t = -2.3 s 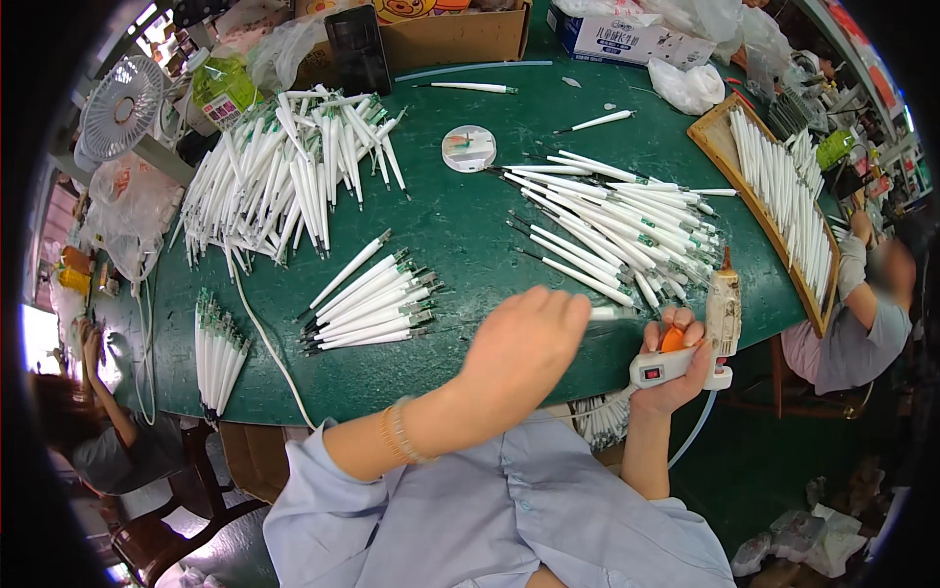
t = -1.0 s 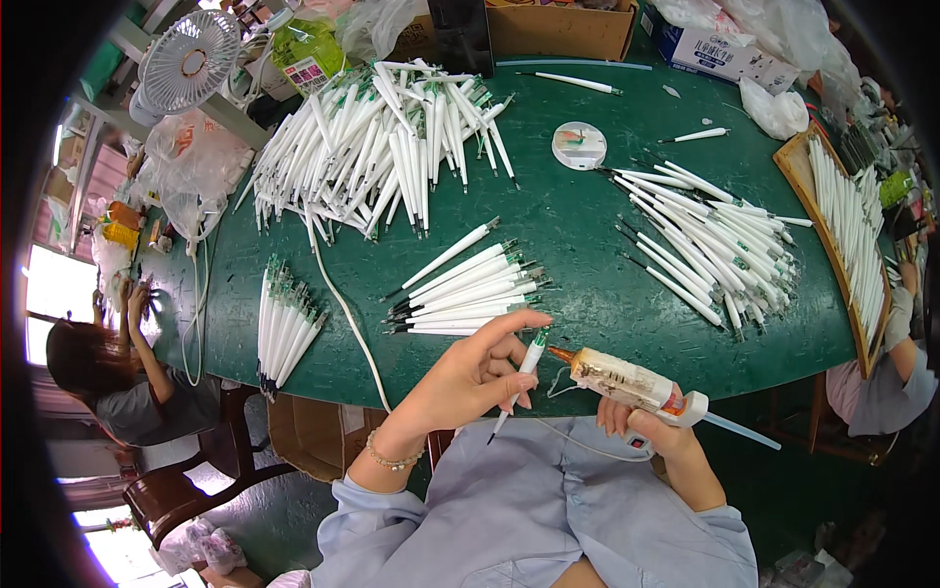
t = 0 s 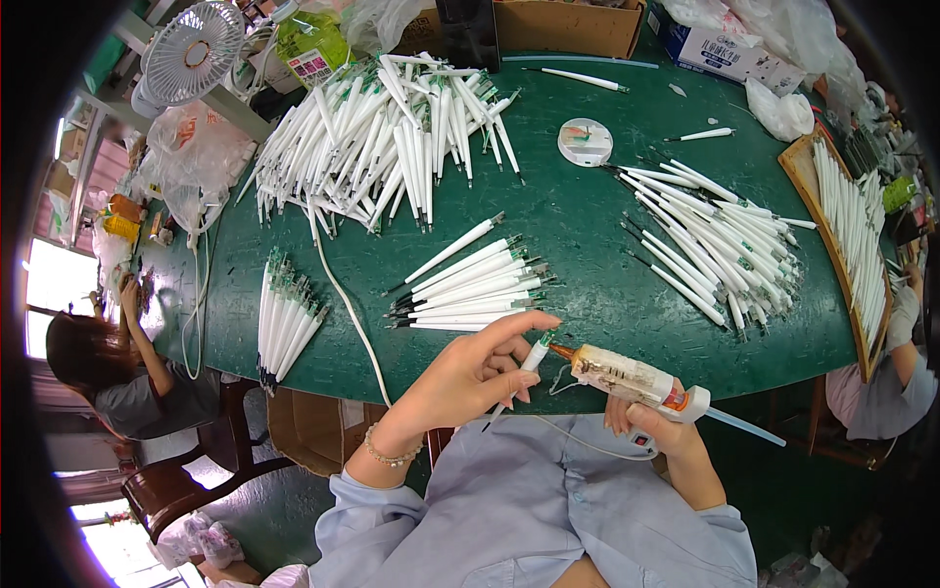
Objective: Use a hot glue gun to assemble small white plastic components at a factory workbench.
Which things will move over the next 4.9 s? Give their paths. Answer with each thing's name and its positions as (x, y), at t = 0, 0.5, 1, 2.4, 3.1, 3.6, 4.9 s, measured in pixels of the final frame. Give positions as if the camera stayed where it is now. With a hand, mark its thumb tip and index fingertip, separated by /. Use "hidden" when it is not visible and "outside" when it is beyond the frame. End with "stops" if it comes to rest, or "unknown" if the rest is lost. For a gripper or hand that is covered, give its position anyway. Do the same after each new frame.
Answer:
hot glue gun: (639, 382) (658, 363) (691, 351) (718, 350) (718, 348) (727, 348) (698, 360)
white LED candle stick: (521, 375) (507, 359) (431, 333) (581, 78) (562, 113) hidden (555, 334)
left hand: (531, 382)/(547, 324) (513, 351)/(517, 316) (479, 327)/(490, 297) (591, 103)/(588, 94) (564, 126)/(579, 111) (443, 285)/(486, 282) (546, 338)/(585, 267)
right hand: (627, 413)/(611, 401) (645, 389)/(632, 405) (681, 382)/(660, 402) (704, 375)/(683, 385) (705, 375)/(686, 385) (714, 374)/(690, 391) (694, 393)/(668, 407)

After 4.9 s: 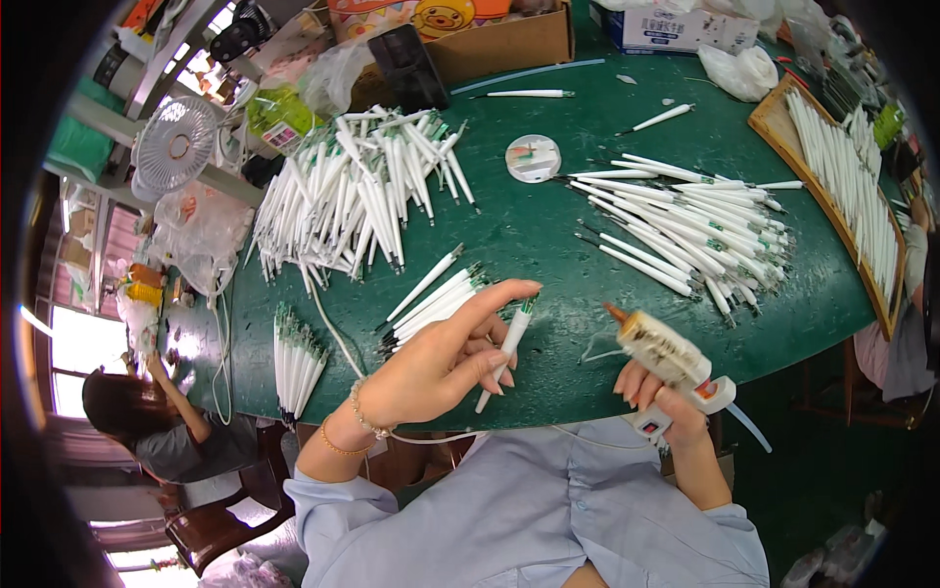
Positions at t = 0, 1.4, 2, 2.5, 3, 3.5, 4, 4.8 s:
hot glue gun: (671, 357) (621, 378) (618, 378) (650, 349) (677, 337) (694, 330) stops
white LED candle stick: (505, 353) hidden (505, 360) (494, 364) (486, 370) (454, 142) (516, 98) (514, 94)
right hand: (667, 393)/(648, 409) (611, 409)/(590, 388) (603, 413)/(594, 395) (645, 381)/(634, 406) (680, 369)/(656, 398) (695, 362)/(667, 390) (685, 364)/(660, 391) (683, 365)/(657, 392)

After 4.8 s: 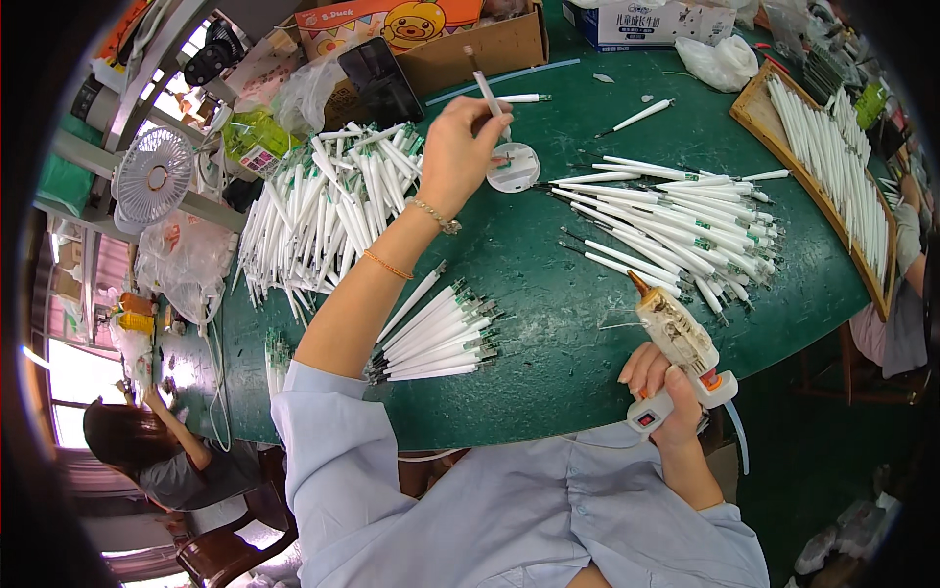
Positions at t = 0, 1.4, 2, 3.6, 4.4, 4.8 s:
hot glue gun: (681, 338) (745, 333) (642, 371) (599, 391) (628, 365) (643, 351)
white LED candle stick: (491, 101) (646, 286) hidden hidden hidden hidden
left hand: (508, 122)/(507, 117) (638, 296)/(634, 281) (481, 395)/(484, 329) (492, 397)/(507, 345) (477, 373)/(476, 298) (479, 372)/(476, 297)
right hand: (677, 370)/(653, 397) (738, 356)/(707, 373) (635, 409)/(618, 418) (589, 422)/(574, 404) unknown

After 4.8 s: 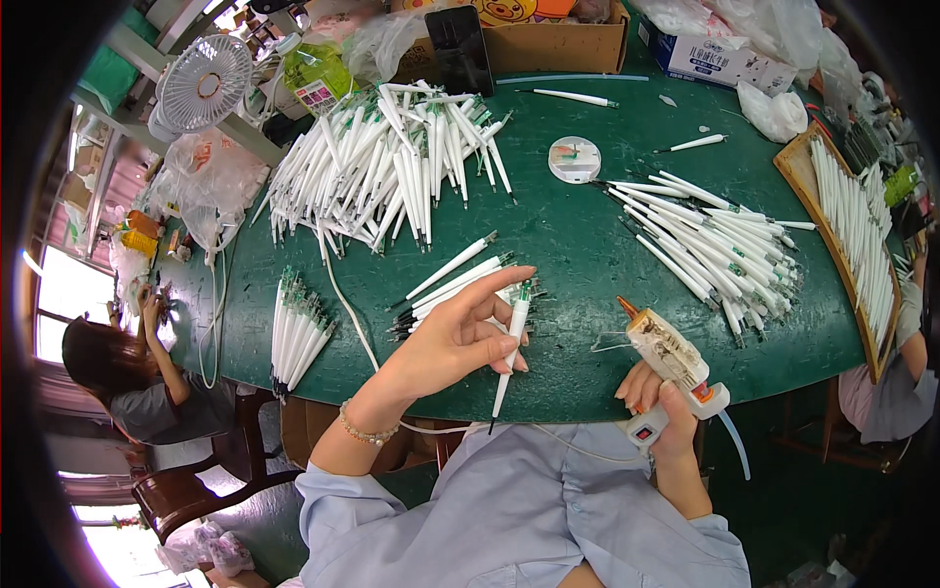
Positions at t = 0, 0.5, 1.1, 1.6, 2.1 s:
hot glue gun: (671, 354) (673, 354) (707, 349) (700, 350) (699, 350)
white LED candle stick: (510, 353) (507, 344) (519, 111) (571, 102) (573, 101)
left hand: (519, 345)/(527, 272) (509, 332)/(526, 301) (545, 127)/(553, 122) (581, 129)/(583, 116) (577, 125)/(579, 113)
right hand: (667, 388)/(645, 410) (672, 386)/(649, 410) (703, 379)/(672, 401) (697, 380)/(667, 403) (695, 381)/(665, 404)

